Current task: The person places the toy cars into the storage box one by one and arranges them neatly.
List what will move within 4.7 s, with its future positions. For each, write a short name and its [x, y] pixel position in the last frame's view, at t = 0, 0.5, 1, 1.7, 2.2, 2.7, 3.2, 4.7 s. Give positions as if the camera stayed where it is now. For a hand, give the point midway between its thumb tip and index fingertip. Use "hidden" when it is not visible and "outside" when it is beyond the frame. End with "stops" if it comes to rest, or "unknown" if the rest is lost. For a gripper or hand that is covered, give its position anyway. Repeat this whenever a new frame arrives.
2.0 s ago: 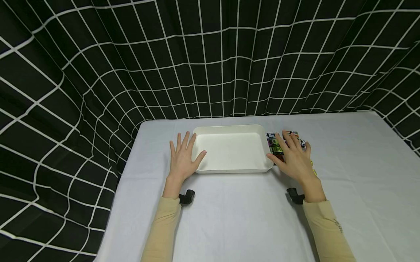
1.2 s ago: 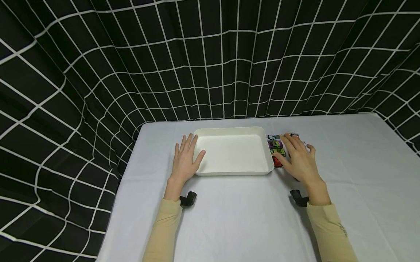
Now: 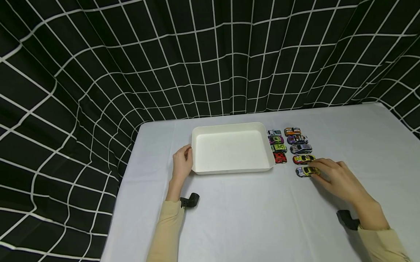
yellow and white toy car: [306, 172] [307, 172] [306, 171] [303, 163] [294, 154] [281, 144] [266, 135] [222, 133]
right hand: [315, 171] [316, 171] [316, 172] [309, 163] [301, 156] [289, 146] [275, 136] [228, 133]

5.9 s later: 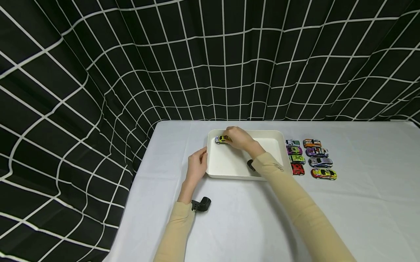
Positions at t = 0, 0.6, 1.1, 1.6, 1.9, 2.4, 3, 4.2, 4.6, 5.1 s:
right hand: [229, 140] [225, 140] [226, 139] [234, 137] [241, 137] [257, 140] [288, 150] [327, 174] stops

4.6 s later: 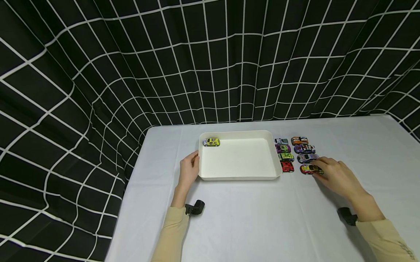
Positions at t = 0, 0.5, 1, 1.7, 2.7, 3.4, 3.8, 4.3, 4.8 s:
yellow and red toy car: [312, 170] [312, 169] [310, 168] [301, 160] [267, 145] [242, 141] [230, 143] [222, 145] [216, 146]
right hand: [317, 170] [317, 170] [317, 169] [308, 162] [273, 145] [247, 142] [236, 144] [228, 146] [222, 147]

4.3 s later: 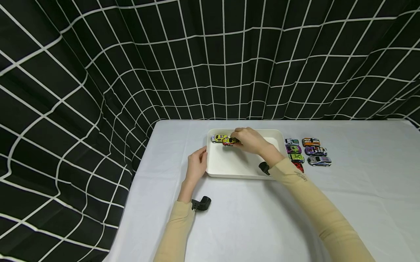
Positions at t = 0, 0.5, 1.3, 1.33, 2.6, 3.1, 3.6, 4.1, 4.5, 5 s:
yellow and red toy car: [232, 142] [225, 143] [220, 145] stops
right hand: [237, 144] [231, 144] [225, 146] [225, 146] [223, 146] [222, 145] [228, 144] [248, 145] [260, 147] [276, 151]

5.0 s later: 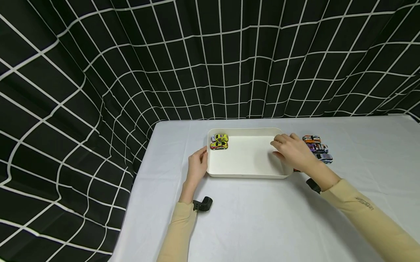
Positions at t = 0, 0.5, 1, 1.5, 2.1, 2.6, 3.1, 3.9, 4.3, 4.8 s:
silver-gray toy car: [323, 158] [323, 158] [323, 158] [323, 158] [323, 158] [320, 158] [319, 158] [314, 153] [301, 147] [279, 146]
right hand: [277, 149] [292, 151] [305, 155] [318, 159] [327, 160] [327, 159] [328, 159] [322, 154] [308, 149] [287, 147]

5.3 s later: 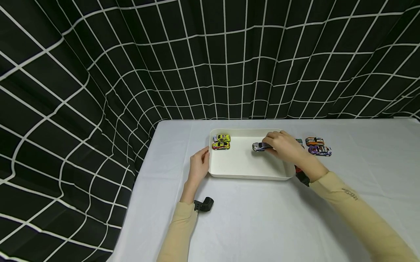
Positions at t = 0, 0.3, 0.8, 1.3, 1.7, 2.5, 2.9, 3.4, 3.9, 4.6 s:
silver-gray toy car: [262, 147] [259, 146] [254, 143] [241, 145] [233, 148] [222, 153] stops
right hand: [270, 147] [267, 147] [260, 144] [248, 146] [239, 150] [228, 154] [226, 153] [226, 154] [227, 150] [251, 144]

